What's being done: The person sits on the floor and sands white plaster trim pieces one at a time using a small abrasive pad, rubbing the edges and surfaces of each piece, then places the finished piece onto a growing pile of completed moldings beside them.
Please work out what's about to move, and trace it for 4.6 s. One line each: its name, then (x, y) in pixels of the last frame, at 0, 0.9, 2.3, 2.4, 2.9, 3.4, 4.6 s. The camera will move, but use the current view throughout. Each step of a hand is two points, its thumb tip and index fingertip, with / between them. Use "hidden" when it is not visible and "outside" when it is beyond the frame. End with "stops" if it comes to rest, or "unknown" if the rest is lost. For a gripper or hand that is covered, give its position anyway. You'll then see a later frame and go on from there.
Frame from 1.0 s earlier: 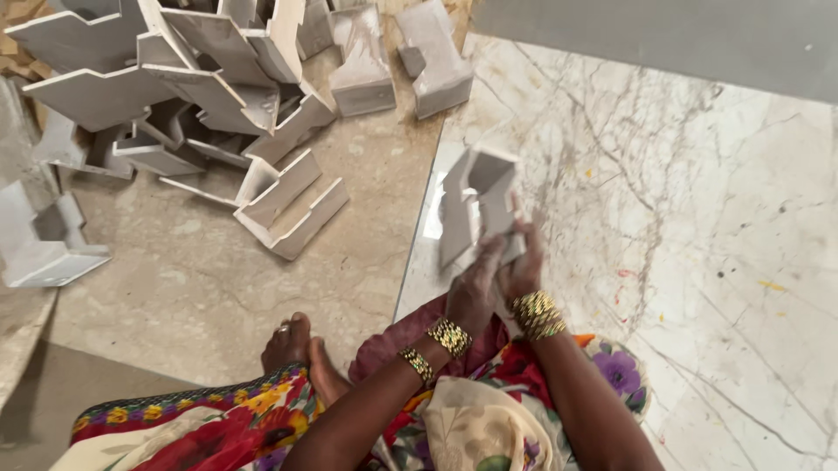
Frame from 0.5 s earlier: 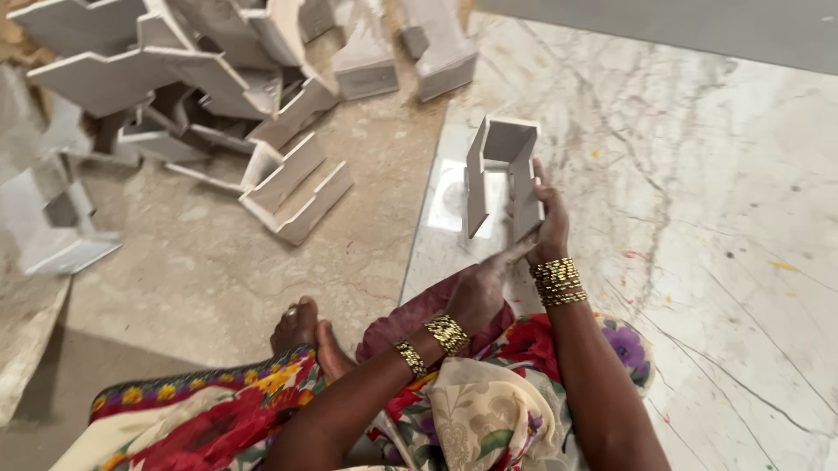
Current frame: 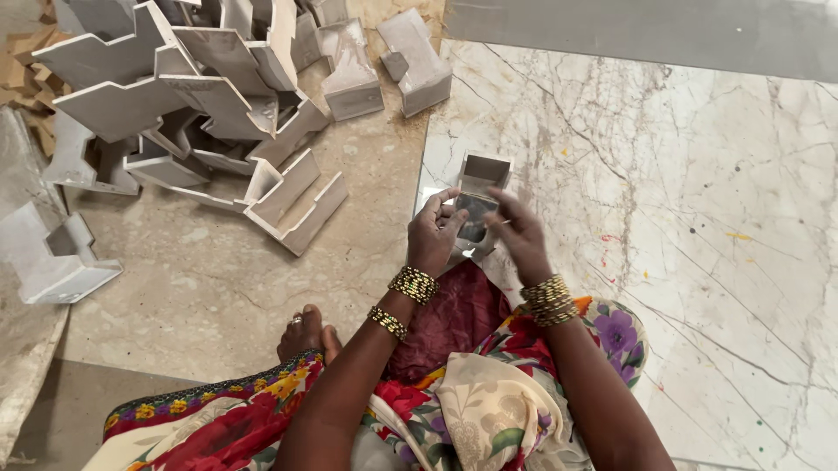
white U-shaped trim piece: (479, 194) (455, 206) (461, 235) (456, 234) (460, 221) (467, 224) (466, 215)
left hand: (463, 213)/(456, 192) (439, 224)/(450, 228) (445, 220)/(414, 188) (437, 216)/(410, 194) (450, 216)/(419, 200) (454, 229)/(410, 201) (460, 226)/(410, 196)
right hand: (495, 214)/(492, 199) (455, 247)/(449, 227) (432, 265)/(419, 258) (439, 269)/(415, 262) (453, 272)/(435, 255) (456, 253)/(448, 242) (468, 253)/(459, 232)

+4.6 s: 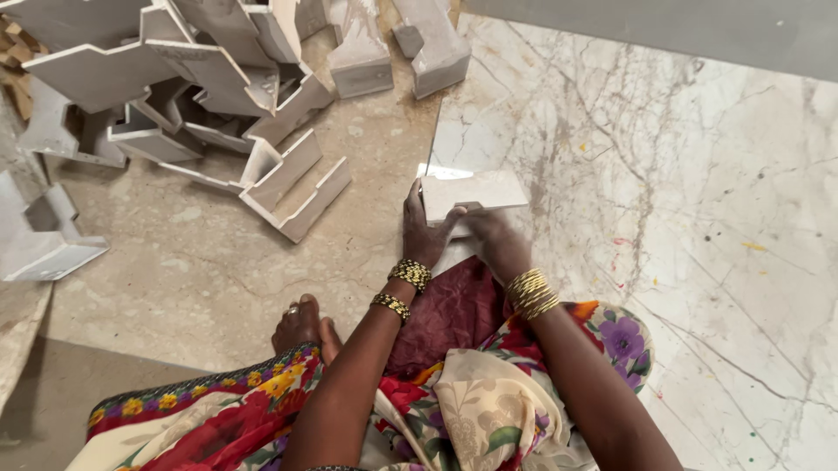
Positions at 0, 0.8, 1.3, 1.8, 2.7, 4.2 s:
small dark abrasive pad: hidden (508, 189) (523, 189) (541, 184) (446, 226) (518, 192)
left hand: (466, 213)/(415, 177) (465, 236)/(417, 172) (475, 247)/(434, 175) (461, 230)/(494, 197) (460, 231)/(450, 191) (490, 260)/(487, 245)
right hand: (471, 240)/(464, 218) (517, 192)/(516, 173) (535, 195)/(529, 170) (553, 191)/(555, 171) (461, 242)/(448, 228) (518, 194)/(524, 177)

